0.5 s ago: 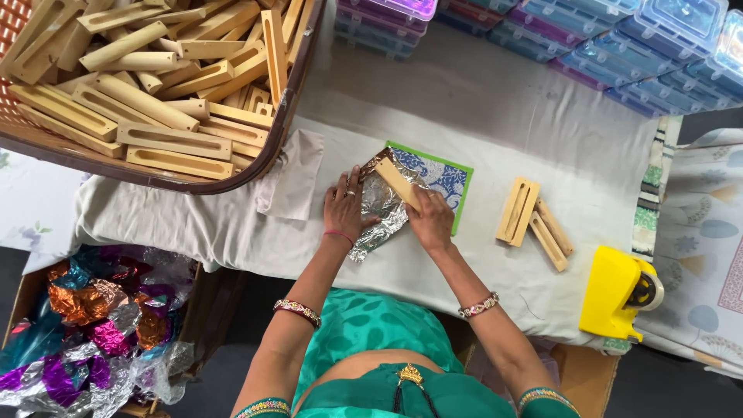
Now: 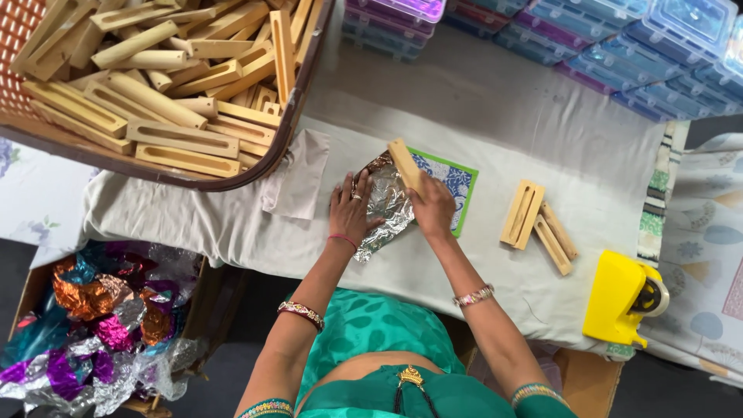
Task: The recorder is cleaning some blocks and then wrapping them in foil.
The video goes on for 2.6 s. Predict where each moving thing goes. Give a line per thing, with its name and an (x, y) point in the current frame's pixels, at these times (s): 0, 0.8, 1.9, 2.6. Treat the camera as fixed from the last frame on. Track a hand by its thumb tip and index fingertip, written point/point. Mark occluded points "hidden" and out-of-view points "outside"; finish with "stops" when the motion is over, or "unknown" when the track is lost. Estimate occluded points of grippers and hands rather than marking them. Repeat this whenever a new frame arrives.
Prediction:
slotted wooden block: (406, 167) (460, 165) hidden hidden
silver foil sheet with brown backing: (385, 207) (391, 198) (184, 275) (170, 266)
left hand: (384, 221)/(369, 176) (378, 207)/(358, 171) (189, 293)/(159, 273) (132, 383)/(118, 386)
right hand: (405, 190)/(420, 172) (464, 185)/(472, 168) (204, 271)/(179, 272) (182, 295)/(183, 277)

